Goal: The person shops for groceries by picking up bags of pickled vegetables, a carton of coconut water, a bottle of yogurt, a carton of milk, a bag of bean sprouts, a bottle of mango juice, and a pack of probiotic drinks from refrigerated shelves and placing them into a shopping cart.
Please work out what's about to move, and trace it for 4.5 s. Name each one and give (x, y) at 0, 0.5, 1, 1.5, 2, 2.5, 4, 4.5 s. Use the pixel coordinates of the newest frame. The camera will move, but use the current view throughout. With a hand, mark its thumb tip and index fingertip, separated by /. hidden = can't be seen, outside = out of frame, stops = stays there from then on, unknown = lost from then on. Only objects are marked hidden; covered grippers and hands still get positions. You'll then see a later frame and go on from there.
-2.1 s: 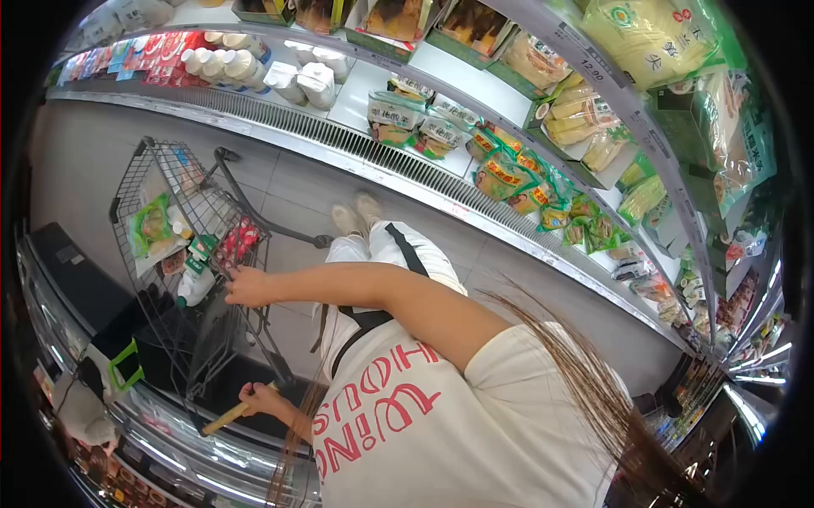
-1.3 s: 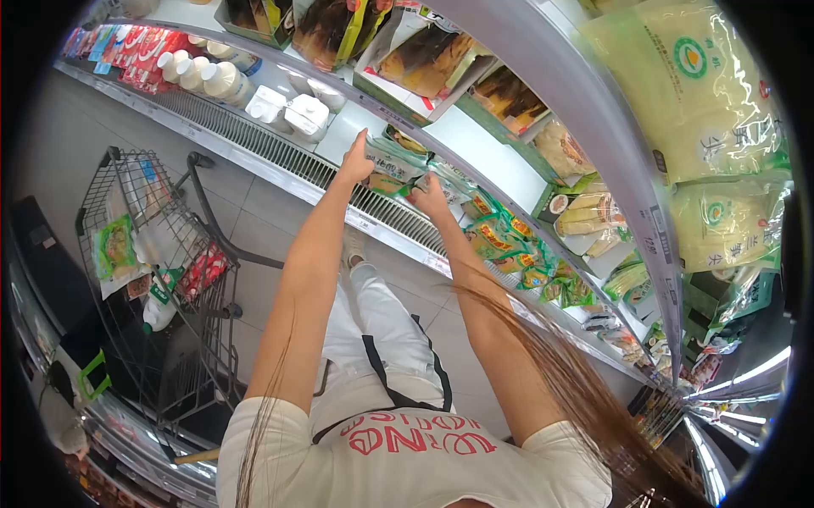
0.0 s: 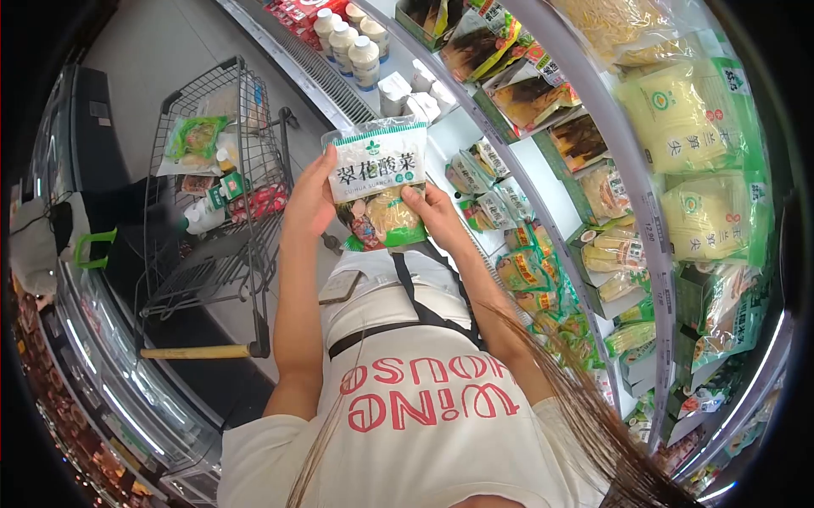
wire shopping cart with yellow handle: (216, 203) (216, 203) (216, 203) (216, 203) (216, 203) (216, 203) (199, 194) (207, 190)
white and green bag of pickled cabbage: (378, 184) (316, 170) (235, 155) (210, 124) (167, 169) (195, 187) (191, 179) (191, 179)
left hand: (332, 146)/(351, 145) (301, 192)/(296, 176) (213, 173)/(210, 164) (193, 134)/(190, 134) (151, 178)/(144, 181) (197, 176)/(174, 188) (212, 300)/(186, 312) (206, 321)/(197, 326)
right hand: (406, 190)/(396, 186) (344, 150)/(338, 157) (238, 132)/(250, 136) (206, 121)/(217, 102) (166, 157)/(173, 144) (194, 173)/(183, 166) (253, 253)/(254, 244) (253, 241)/(250, 234)

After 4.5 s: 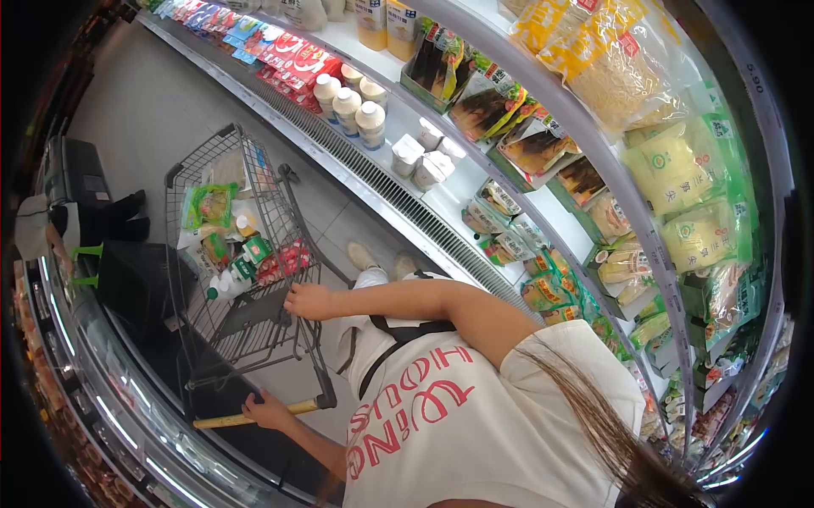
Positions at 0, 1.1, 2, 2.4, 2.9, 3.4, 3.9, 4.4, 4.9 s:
wire shopping cart with yellow handle: (242, 267) (188, 257) (156, 199) (167, 183) (172, 176) (181, 166) stops
white and green coconut water carton: (407, 156) (407, 156) (407, 156) (407, 156) (407, 156) (424, 173) (410, 176) (349, 156) (331, 148)
left hand: (261, 391)/(251, 396) (222, 367)/(213, 357) (158, 295)/(155, 285) (144, 271)/(142, 271) (240, 159)/(245, 148) (407, 174)/(431, 152) (398, 181)/(413, 162) (338, 148)/(355, 118) (325, 109)/(341, 109)
right hand: (299, 312)/(295, 306) (254, 271)/(246, 265) (192, 212)/(190, 209) (180, 205)/(180, 202) (228, 194)/(226, 184) (417, 191)/(437, 183) (399, 191)/(427, 172) (327, 163)/(362, 141) (322, 123)/(353, 121)

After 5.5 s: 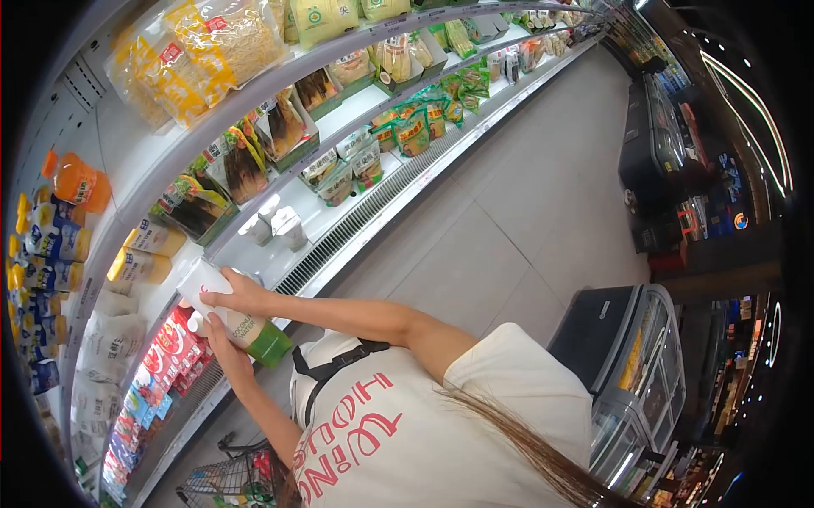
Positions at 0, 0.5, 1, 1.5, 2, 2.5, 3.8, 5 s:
white and green coconut water carton: (237, 315) (237, 318) (236, 327) (235, 319) (227, 328) (199, 429) (266, 491) hidden
left hand: (209, 316)/(211, 303) (206, 322)/(214, 306) (204, 334)/(211, 318) (205, 319)/(214, 305) (186, 347)/(194, 327) (199, 460)/(186, 466) (257, 498)/(253, 506) (261, 499)/(264, 492)
right hand: (207, 299)/(218, 284) (210, 279)/(212, 295) (204, 291)/(213, 306) (208, 280)/(217, 290) (181, 300)/(197, 306) (181, 459)/(167, 449) (260, 501)/(245, 506) outside

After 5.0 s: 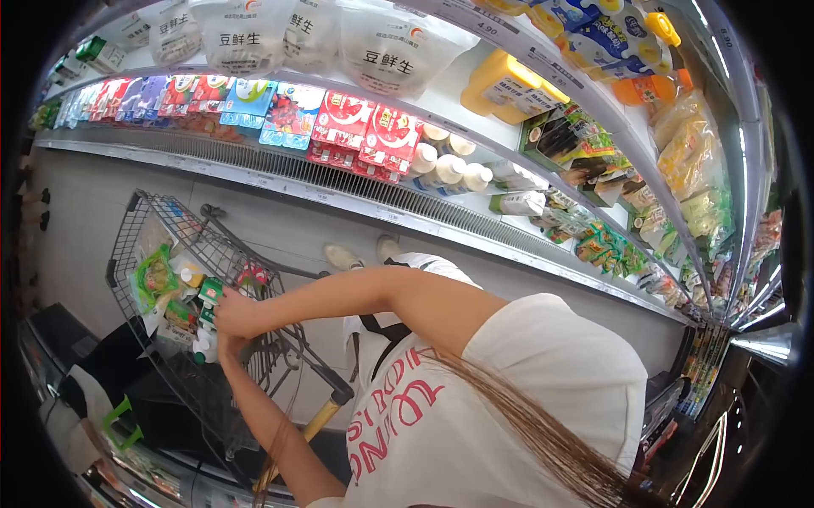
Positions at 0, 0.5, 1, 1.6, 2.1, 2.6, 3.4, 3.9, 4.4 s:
white yogurt drink bottle with blue label: hidden (499, 181) (499, 181) (528, 181) (613, 200) (603, 231) (560, 236) (494, 271) (221, 411)
left hand: (230, 311)/(238, 306) (261, 237)/(244, 224) (472, 197)/(464, 178) (468, 201)/(470, 178) (484, 177)/(486, 183) (502, 257)/(484, 232) (485, 277)/(466, 239) (490, 299)/(418, 251) (269, 358)/(181, 361)
right hand: (236, 329)/(226, 322) (421, 238)/(422, 232) (472, 184)/(479, 165) (485, 193)/(493, 183) (570, 168)/(572, 162) (544, 133)/(516, 128) (520, 94)/(478, 103) (438, 107)/(406, 122) (198, 394)/(164, 368)

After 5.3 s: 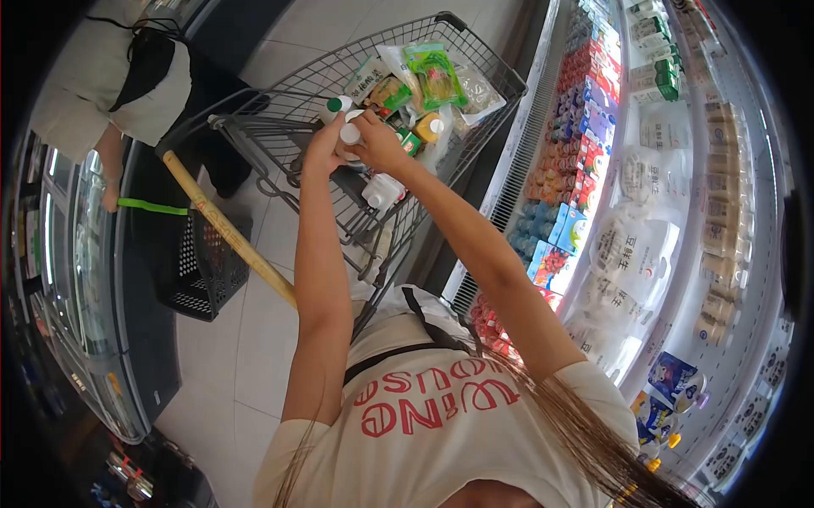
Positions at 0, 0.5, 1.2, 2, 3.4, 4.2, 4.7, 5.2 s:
wire shopping cart with yellow handle: (362, 152) (362, 152) (373, 140) (413, 141) (451, 80) (469, 115) (441, 103) (452, 57)
white yogurt drink bottle with blue label: (348, 140) (351, 156) (399, 54) stops
left hand: (340, 117)/(349, 125) (353, 138)/(355, 137) (263, 250)/(235, 224) (303, 247)/(302, 229) (356, 120)/(322, 118) (431, 195)/(411, 179) (433, 188)/(424, 170) (452, 158)/(439, 150)
right hand: (347, 150)/(351, 129) (354, 162)/(353, 143) (365, 276)/(367, 260) (392, 245)/(399, 243) (436, 128)/(431, 140) (414, 173)/(410, 181) (418, 288)/(416, 286) (431, 299)/(426, 295)

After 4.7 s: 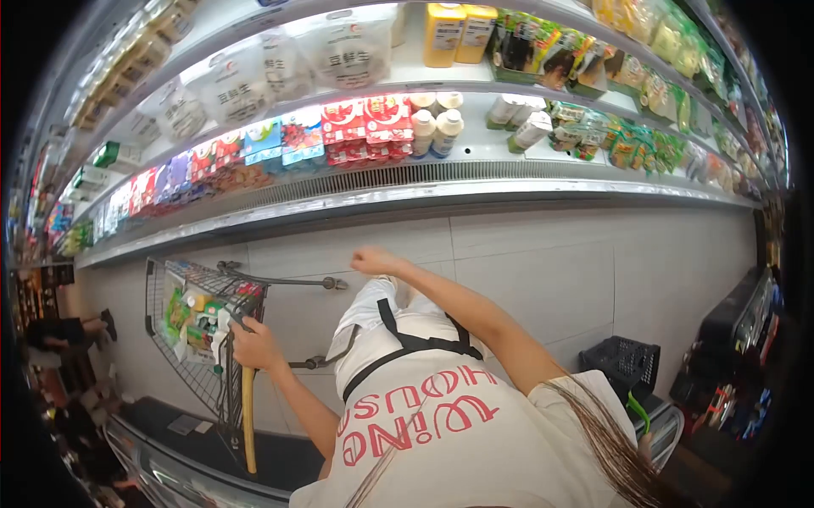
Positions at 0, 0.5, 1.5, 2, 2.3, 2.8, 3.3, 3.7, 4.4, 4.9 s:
wire shopping cart with yellow handle: (206, 328) (170, 330) (162, 344) (168, 340) (161, 343) (151, 342) (149, 344) (139, 338) (118, 334) (102, 335)
left hand: (244, 318)/(239, 327) (224, 311)/(224, 322) (228, 320)/(227, 328) (236, 320)/(234, 328) (221, 326)/(219, 334) (205, 334)/(203, 341) (197, 364)/(200, 367) (188, 372)/(189, 370) (145, 369)/(148, 367) (117, 360)/(120, 360)
right hand: (351, 266)/(356, 264) (367, 241)/(368, 244) (226, 286)/(241, 286) (221, 307)/(229, 300) (211, 312)/(220, 309) (197, 319)/(205, 316) (197, 317)/(204, 317) (182, 309)/(190, 308) (149, 319)/(155, 312) (125, 319)/(130, 316)

